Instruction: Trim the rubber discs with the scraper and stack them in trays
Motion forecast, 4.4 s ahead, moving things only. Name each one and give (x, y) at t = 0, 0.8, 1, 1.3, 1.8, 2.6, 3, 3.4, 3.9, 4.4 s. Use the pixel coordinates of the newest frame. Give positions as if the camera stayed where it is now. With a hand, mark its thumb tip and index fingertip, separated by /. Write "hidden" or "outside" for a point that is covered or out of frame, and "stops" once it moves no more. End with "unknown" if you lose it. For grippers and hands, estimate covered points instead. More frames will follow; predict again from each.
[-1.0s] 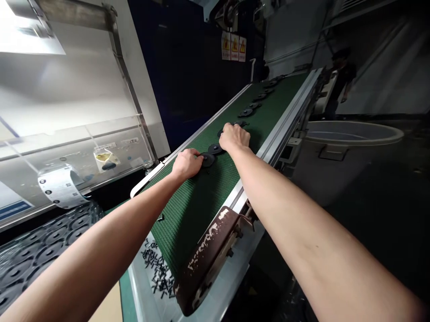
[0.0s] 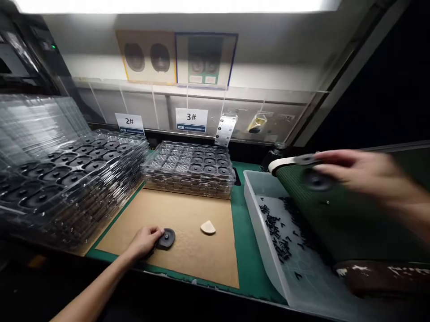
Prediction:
black rubber disc: (198, 233) (149, 254) (150, 285) (160, 307) (161, 302) (142, 294) (153, 297) (146, 315) stops
black rubber disc: (306, 160) (179, 223) stops
black rubber disc: (317, 180) (187, 208) stops
cream wedge-shaped scraper: (208, 227) (208, 227) (208, 227) (208, 227) (208, 227) (178, 290) (172, 312) (168, 307) (170, 321) (168, 320)
left hand: (170, 227)/(159, 238) (155, 226)/(158, 230) (151, 249)/(161, 253) (158, 288)/(169, 280) (171, 318)/(175, 277) (139, 300)/(146, 270) (148, 303)/(159, 272) (141, 297)/(157, 285) (140, 298)/(154, 283) (140, 301)/(154, 285)
right hand: (290, 172)/(289, 167) (170, 251)/(170, 248) (148, 297)/(144, 315) (164, 311)/outside (176, 302)/outside (175, 284)/(176, 280) (173, 312)/(164, 303) (165, 316)/(158, 318) outside outside

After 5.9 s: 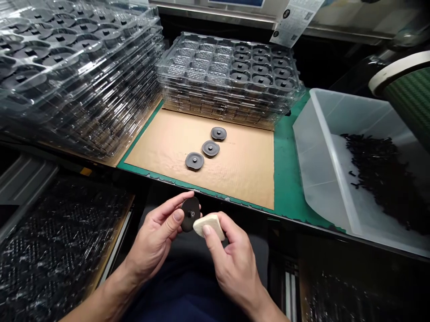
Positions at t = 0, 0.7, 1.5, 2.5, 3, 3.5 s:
black rubber disc: (190, 214) (191, 235) (189, 221) (195, 216) (192, 217) (193, 237)
left hand: (186, 209)/(192, 195) (189, 217)/(200, 222) (181, 212)/(188, 201) (196, 230)/(187, 206) (190, 226)/(185, 200) (183, 230)/(193, 214)

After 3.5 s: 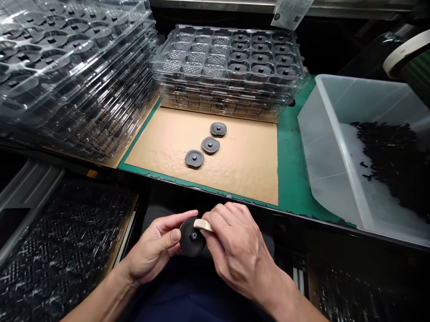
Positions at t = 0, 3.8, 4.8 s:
black rubber disc: (194, 158) (215, 215) (209, 231)
cream wedge-shaped scraper: (204, 225) (230, 235) (233, 226)
left hand: (183, 231)/(193, 213) (216, 192)/(213, 194) (203, 244)/(203, 204)
right hand: (208, 228)/(204, 234) (224, 234)/(221, 222) (236, 237)/(224, 215)

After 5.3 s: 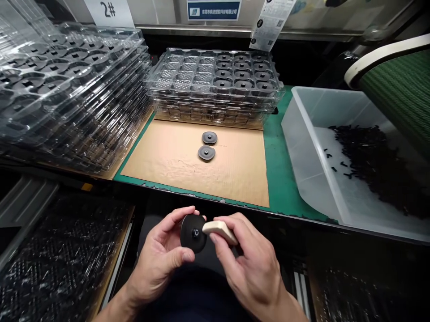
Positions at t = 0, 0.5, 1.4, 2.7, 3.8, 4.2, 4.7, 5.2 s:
black rubber disc: (193, 233) (194, 237) (189, 221) (197, 227) (192, 228) (189, 246) (189, 227) (191, 262)
cream wedge-shaped scraper: (219, 231) (211, 231) (211, 230) (210, 221) (205, 220) (191, 237) (204, 221) (187, 255)
left hand: (195, 252)/(192, 209) (185, 232)/(195, 210) (177, 211)/(188, 199) (190, 220)/(198, 208) (187, 219)/(195, 207) (188, 221)/(199, 222) (183, 223)/(190, 206) (192, 231)/(202, 249)
right hand: (219, 241)/(210, 236) (213, 232)/(204, 230) (211, 233)/(202, 234) (209, 227)/(203, 227) (205, 222)/(199, 224) (199, 234)/(189, 234) (205, 222)/(201, 228) (194, 246)/(184, 251)

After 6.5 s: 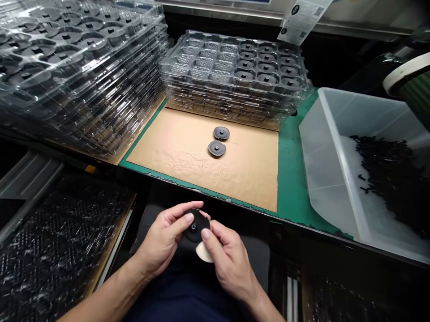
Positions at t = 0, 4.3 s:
black rubber disc: (216, 148) (211, 231)
cream wedge-shaped scraper: (204, 252) (218, 252)
left hand: (195, 215)/(201, 202) (204, 246)/(208, 208)
right hand: (204, 229)/(205, 248) (215, 225)/(207, 243)

